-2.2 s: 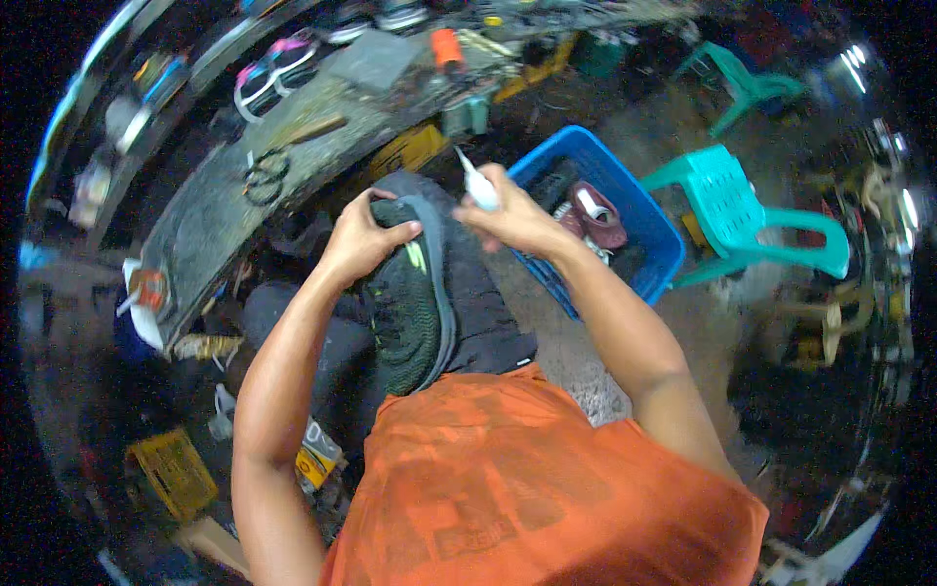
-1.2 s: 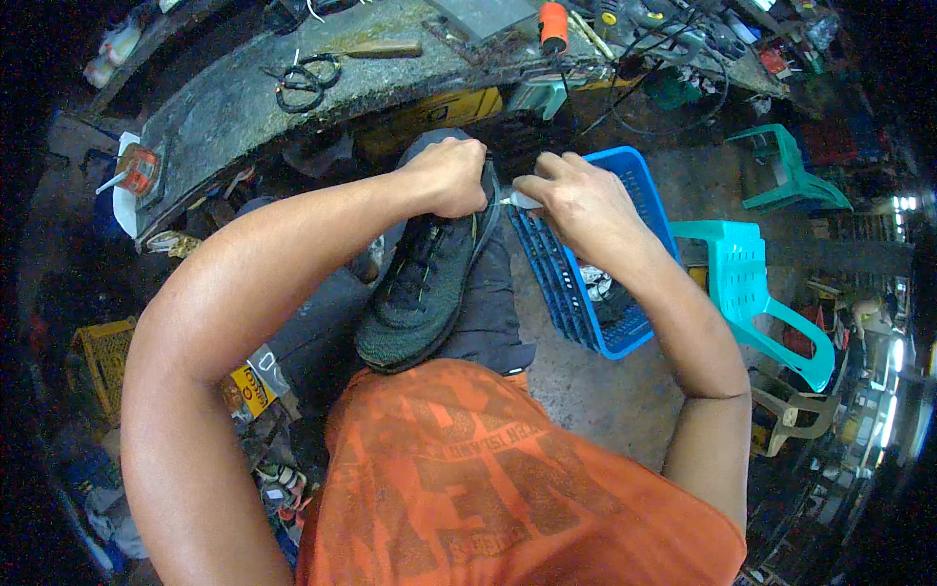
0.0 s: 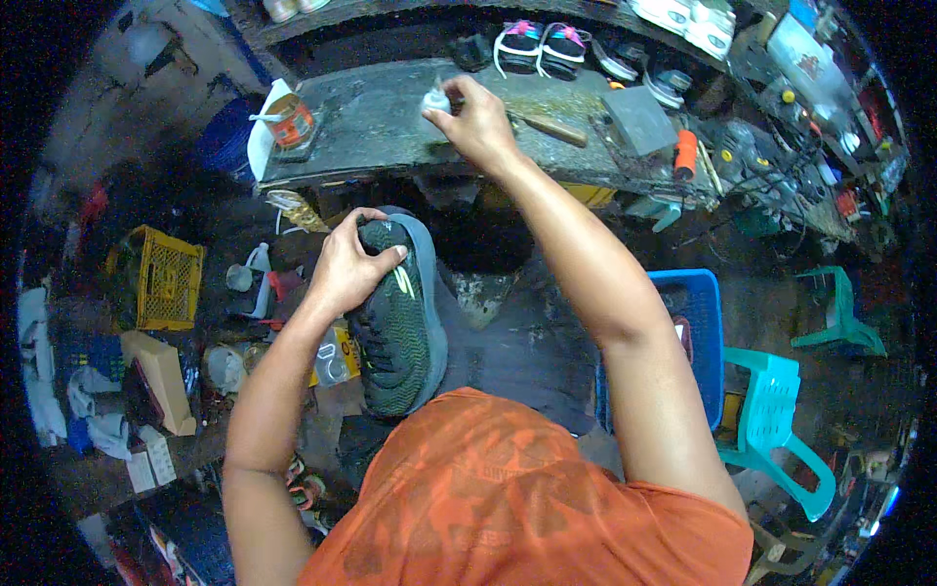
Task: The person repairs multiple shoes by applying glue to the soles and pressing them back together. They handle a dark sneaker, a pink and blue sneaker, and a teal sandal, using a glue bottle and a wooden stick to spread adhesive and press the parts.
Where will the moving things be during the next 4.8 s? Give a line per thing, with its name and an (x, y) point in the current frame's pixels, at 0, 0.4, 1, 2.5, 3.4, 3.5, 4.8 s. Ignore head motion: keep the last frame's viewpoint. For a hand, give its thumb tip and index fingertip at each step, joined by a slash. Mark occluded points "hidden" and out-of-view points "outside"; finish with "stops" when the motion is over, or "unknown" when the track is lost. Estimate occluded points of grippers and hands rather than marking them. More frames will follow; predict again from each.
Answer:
white squeeze glue bottle: (436, 103) (416, 112) stops
dark green knit sneaker: (395, 319) (392, 316) (406, 328) (500, 327) (546, 332) (546, 332) (405, 262)
gray rubber shoe sole: (435, 311) (434, 307) (448, 317) (540, 318) (583, 339) (585, 339) (563, 315)
left hand: (401, 251)/(381, 220) (402, 246)/(383, 219) (419, 289)/(405, 246) (481, 353)/(478, 373) (560, 378)/(554, 377) (564, 371)/(556, 379) (426, 312)/(400, 317)
right hand: (425, 113)/(444, 91) (410, 193)/(426, 163) (438, 244)/(434, 228) (508, 443)/(528, 403) (561, 379)/(575, 356) (566, 378)/(583, 354) (578, 344)/(585, 326)

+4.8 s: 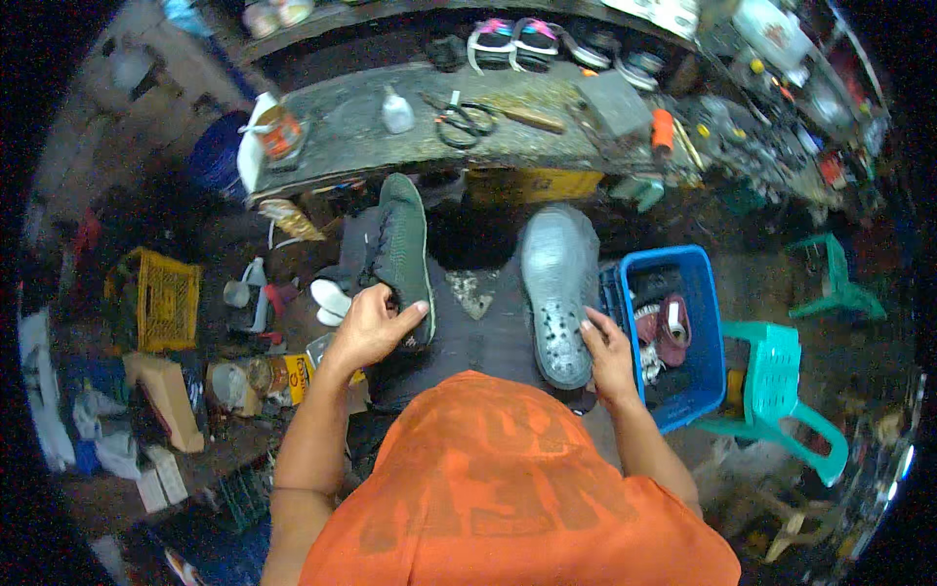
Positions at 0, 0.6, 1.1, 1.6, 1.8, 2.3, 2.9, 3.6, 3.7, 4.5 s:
dark green knit sneaker: (401, 256) (352, 280) (358, 66) (412, 51) stops
gray rubber shoe sole: (559, 297) (510, 268) (538, 266) (514, 267) (433, 285) (348, 279) (352, 285) hidden hidden hidden
left hand: (425, 304)/(400, 312) (365, 350)/(340, 324) (372, 67)/(352, 58) (315, 140)/(328, 145) (383, 349)/(404, 327) (340, 294)/(345, 295) (355, 297)/(358, 302) (347, 276)/(364, 279) (324, 284)/(337, 285) (444, 307)/(450, 253)
right hand: (576, 324)/(582, 307) (539, 294)/(535, 278) (565, 291)/(563, 278) (545, 284)/(536, 273) (449, 311)/(452, 288) (577, 254)/(579, 248) (599, 260)/(604, 256) (572, 362)/(608, 326) (592, 366)/(609, 334) (562, 333)/(570, 292)

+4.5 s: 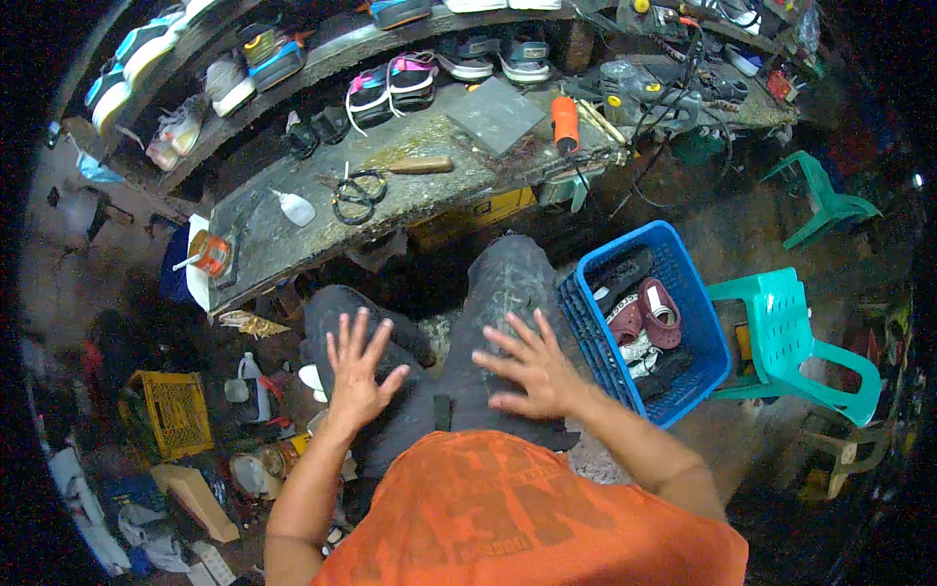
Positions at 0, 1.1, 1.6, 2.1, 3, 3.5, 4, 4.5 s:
white squeeze glue bottle: (296, 208) (296, 208) (296, 208) (296, 208) (323, 184) (356, 295) (341, 299) (347, 294)
pink and blue sneaker: (369, 97) (373, 94) (387, 95) (345, 316) (284, 314) (291, 294) stops
black slotted outsole: hidden hidden (380, 159) (353, 242) (323, 391) (322, 362) (329, 362) (329, 366)
left hand: (397, 372)/(383, 324) (353, 333)/(326, 309) (349, 325)/(322, 305) (372, 356)/(309, 262) (302, 364)/(303, 365) (299, 331)/(313, 329) (306, 333)/(322, 333) (309, 340)/(322, 336)
right hand: (515, 368)/(513, 325) (363, 120)/(391, 78) (389, 123)/(436, 76) (367, 370)/(372, 263) (316, 211)/(326, 184) (371, 308)/(355, 281) (360, 305)/(337, 287) (369, 298)/(341, 281)

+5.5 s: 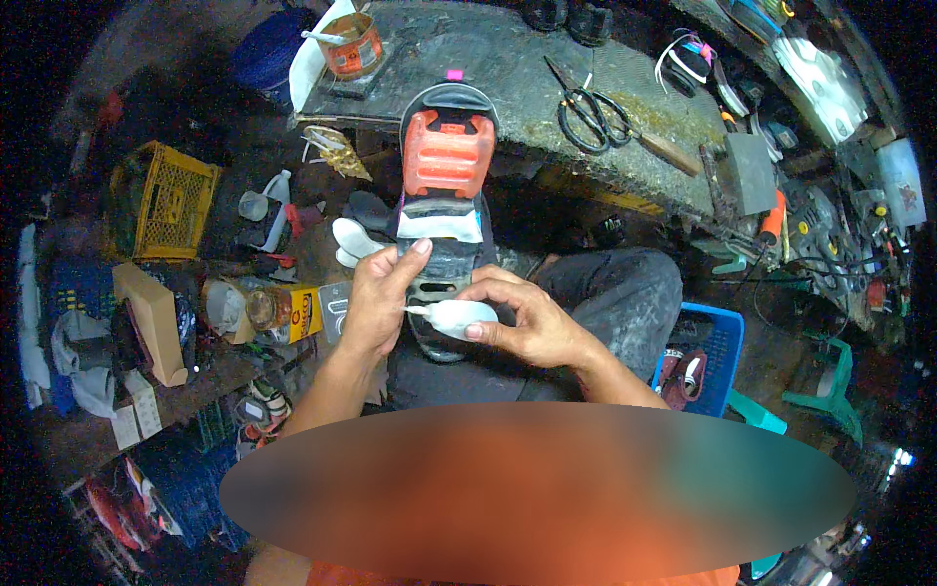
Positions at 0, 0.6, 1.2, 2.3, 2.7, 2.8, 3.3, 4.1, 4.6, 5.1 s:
white squeeze glue bottle: (461, 318) (500, 241) (541, 231) (532, 238) (492, 277) (469, 293) (494, 295) (507, 237) (513, 238) (525, 253)
pink and blue sneaker: (445, 183) (469, 176) (476, 171) (476, 162) (468, 158) (468, 161) (467, 159) (479, 153) (474, 150) (469, 154)
black slotted outsole: (441, 293) (452, 293) (448, 292) (442, 290) (441, 295) (438, 298) (434, 299) (436, 305) (429, 308) (423, 312)
left hand: (422, 245)/(439, 254) (443, 245)/(456, 250) (446, 252)/(458, 258) (434, 263)/(445, 258) (433, 272)/(445, 266) (434, 268)/(447, 264) (435, 234)/(443, 238) (440, 249)/(447, 256) (425, 260)/(428, 272) (414, 274)/(426, 275)
right hand: (469, 338)/(460, 310) (513, 262)/(506, 227) (553, 251)/(549, 215) (547, 257)/(541, 226) (501, 284)/(490, 265) (475, 301)/(464, 282) (497, 305)/(484, 279) (515, 253)/(513, 225) (518, 256)/(519, 230) (533, 269)/(530, 241)

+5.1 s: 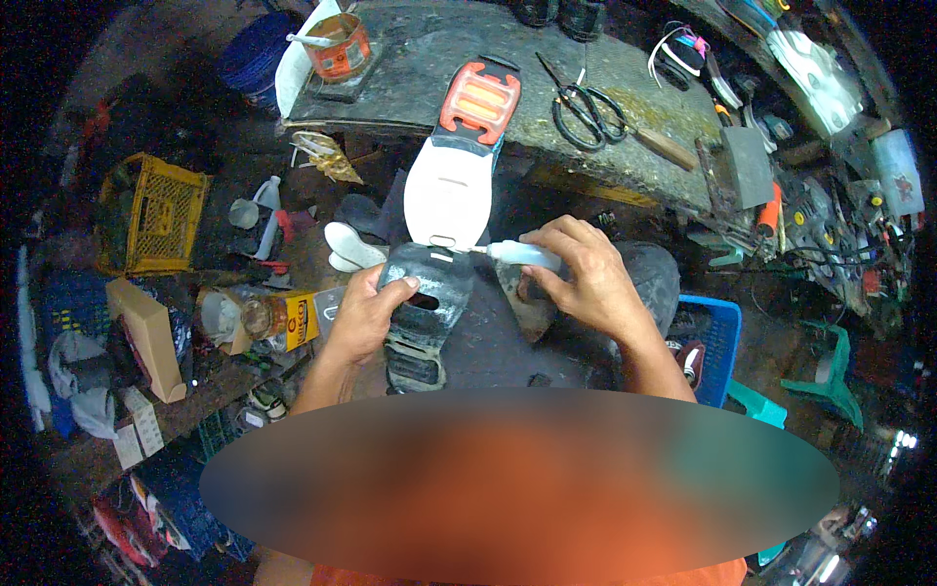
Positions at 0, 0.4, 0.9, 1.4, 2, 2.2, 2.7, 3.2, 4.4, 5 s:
white squeeze glue bottle: (524, 255) (518, 257) (516, 265) (509, 277) (525, 273) (532, 239) (621, 152) (631, 70) stops
pink and blue sneaker: (463, 155) (460, 155) (436, 157) (452, 164) (424, 150) (386, 139) (414, 128) (435, 203) outside outside
black slotted outsole: (422, 318) (411, 321) (390, 326) (403, 346) (401, 348) (380, 296) (357, 251) (320, 281) (405, 234) (436, 122)
left hand: (411, 280)/(423, 280) (400, 297)/(419, 283) (377, 297)/(390, 286) (397, 312)/(411, 318) (390, 323)/(390, 305) (376, 266)/(386, 240) (338, 214)/(353, 195) (300, 274)/(337, 229) (358, 225)/(442, 203) (325, 99)/(394, 80)
right hand: (532, 271)/(528, 242) (531, 273)/(526, 241) (521, 285)/(522, 252) (522, 298)/(517, 264) (521, 291)/(531, 259) (527, 259)/(540, 228) (614, 160)/(634, 145) (612, 86)/(664, 50) outside (492, 229)/(488, 203)

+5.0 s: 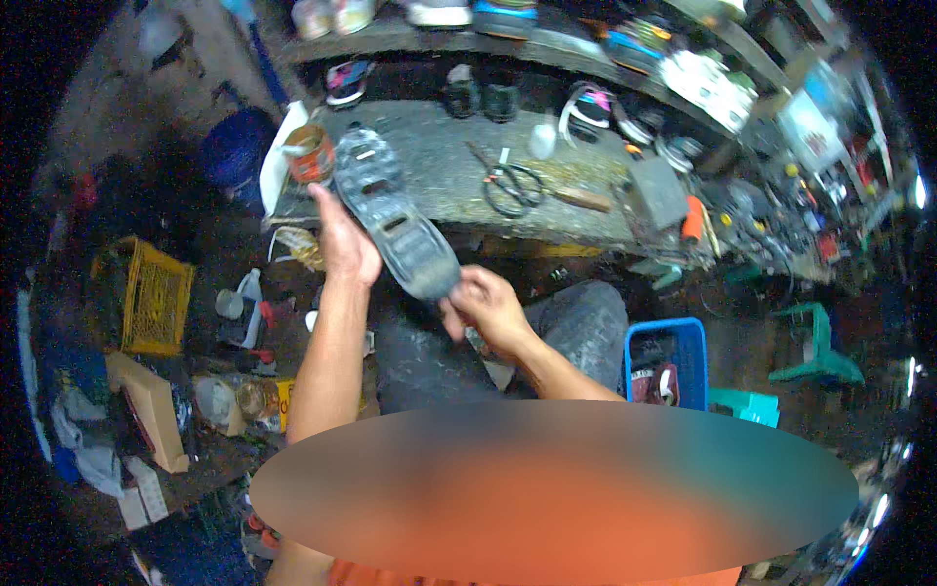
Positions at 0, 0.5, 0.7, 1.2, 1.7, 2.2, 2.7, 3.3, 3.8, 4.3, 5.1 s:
white squeeze glue bottle: (543, 139) (543, 139) (543, 139) (543, 139) (543, 139) (543, 139) (541, 133) (541, 299) (531, 322) (551, 308) (535, 304)
black slotted outsole: (392, 214) (388, 190) (375, 177) stops
pink and blue sneaker: (589, 110) (589, 110) (585, 109) (622, 118) (639, 199) (449, 350) (444, 295) (454, 295) (449, 299) (465, 304) (449, 289)
left hand: (304, 200)/(356, 181) (393, 239)/(368, 223) (344, 244)/(339, 235) (377, 374)/(376, 355) (425, 314)/(429, 263) (426, 381)/(436, 380) (438, 333)/(450, 330) (449, 339)/(457, 334) (447, 345)/(455, 336) (462, 351)/(471, 341) (441, 336)/(448, 327)
right hand: (448, 295)/(442, 275) (573, 147)/(571, 143) (570, 107)/(609, 97) (630, 117)/(636, 112) (685, 247)/(678, 198) (470, 271)/(465, 283) (531, 148)/(556, 129) (548, 318)/(542, 288) (543, 337)/(535, 305) (544, 329)/(537, 298) (546, 323)/(541, 291)

